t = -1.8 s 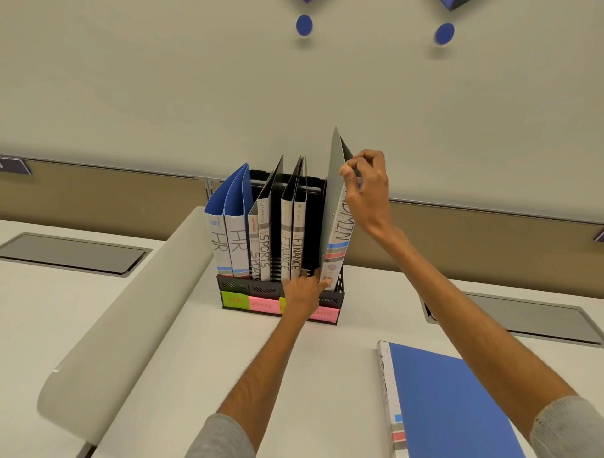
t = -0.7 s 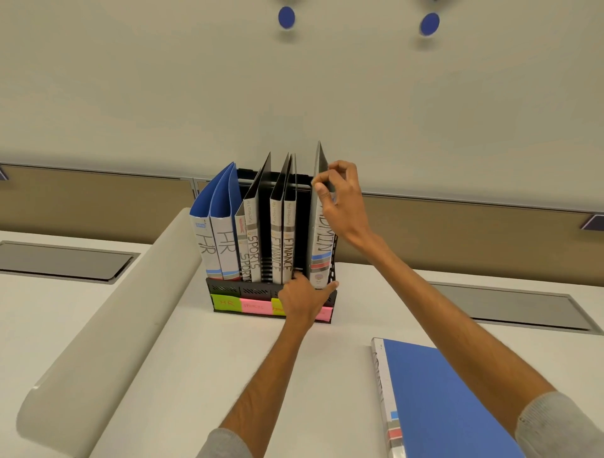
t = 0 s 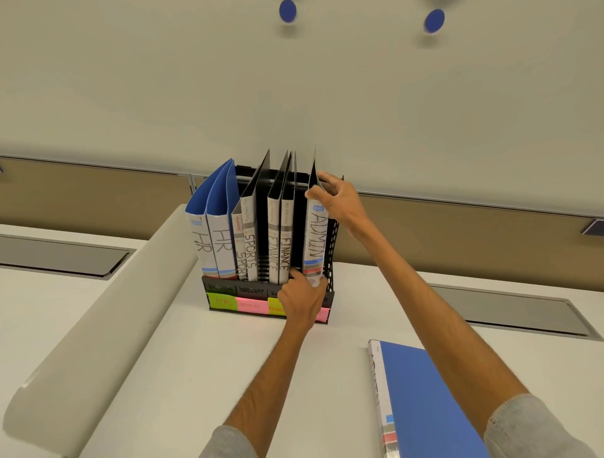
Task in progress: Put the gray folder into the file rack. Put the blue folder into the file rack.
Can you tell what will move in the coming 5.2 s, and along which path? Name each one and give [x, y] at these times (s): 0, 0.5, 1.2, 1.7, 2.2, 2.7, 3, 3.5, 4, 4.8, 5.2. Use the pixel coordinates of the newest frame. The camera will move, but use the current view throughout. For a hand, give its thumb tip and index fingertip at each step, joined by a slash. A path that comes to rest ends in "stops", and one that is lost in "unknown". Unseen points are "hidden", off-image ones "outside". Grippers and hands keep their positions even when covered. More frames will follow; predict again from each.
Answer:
gray ADMIN folder: [316, 227] [318, 241] stops
blue ADMIN folder: [423, 406] [423, 406] [423, 406] [432, 433] [438, 434] [401, 332] [372, 274] [338, 237] [340, 237] [343, 223] [340, 221]
left hand: [321, 276]/[298, 278] [326, 284]/[299, 279] [339, 363]/[320, 353] [419, 436]/[376, 423] [432, 448]/[389, 411] [417, 363]/[384, 325] [383, 312]/[354, 280] [349, 271]/[327, 250] [340, 313]/[322, 288] [325, 289]/[297, 277] [345, 285]/[297, 276]
right hand: [307, 192]/[315, 175] [310, 222]/[318, 216] [382, 314]/[382, 318] [453, 420]/[470, 406] [448, 428]/[463, 404] [420, 297]/[428, 273] [396, 208]/[419, 165] [342, 182]/[350, 163] [342, 181]/[345, 155] [340, 186]/[343, 165] [338, 186]/[342, 165]

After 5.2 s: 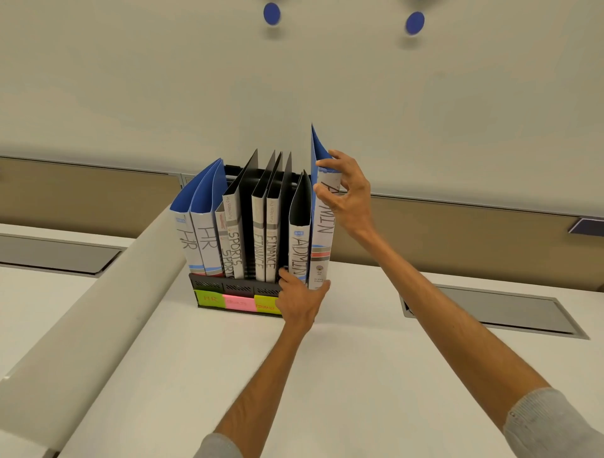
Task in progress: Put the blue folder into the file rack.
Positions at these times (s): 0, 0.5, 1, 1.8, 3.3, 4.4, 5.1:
blue ADMIN folder: [323, 219] [324, 218] [326, 215] [341, 213] [316, 242] stops
left hand: [329, 282]/[283, 273] [322, 282]/[284, 271] [325, 276]/[279, 264] [315, 281]/[281, 266] [320, 283]/[285, 262] [301, 276]/[284, 249] [298, 273]/[278, 258]
right hand: [317, 184]/[321, 163] [321, 183]/[326, 163] [325, 179]/[327, 162] [353, 189]/[366, 179] [309, 209]/[302, 202] [302, 222]/[302, 207] [310, 229]/[313, 226]

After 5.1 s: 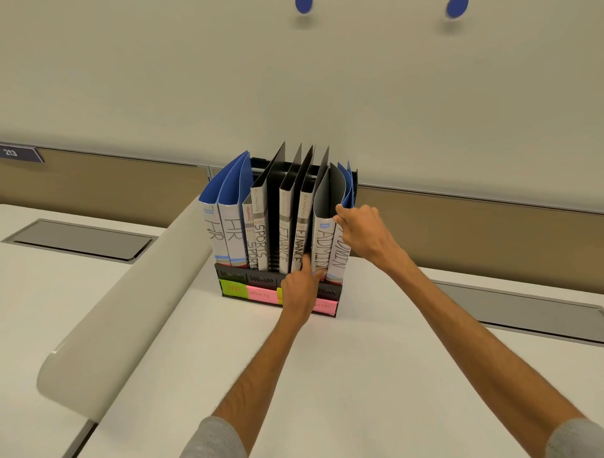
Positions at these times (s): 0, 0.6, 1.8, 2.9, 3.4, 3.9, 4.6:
blue ADMIN folder: [343, 236] [346, 233] [346, 213] [342, 240] [340, 240] [341, 244] [343, 235]
left hand: [321, 268]/[302, 252] [332, 274]/[308, 274] [337, 281]/[308, 270] [345, 278]/[315, 272] [344, 279]/[311, 272] [340, 286]/[311, 271] [315, 305]/[315, 308]
right hand: [336, 224]/[339, 221] [337, 131]/[339, 141] [340, 197]/[344, 190] [322, 201]/[324, 198] [325, 202]/[325, 202] [324, 210]/[324, 204] [359, 294]/[373, 276]

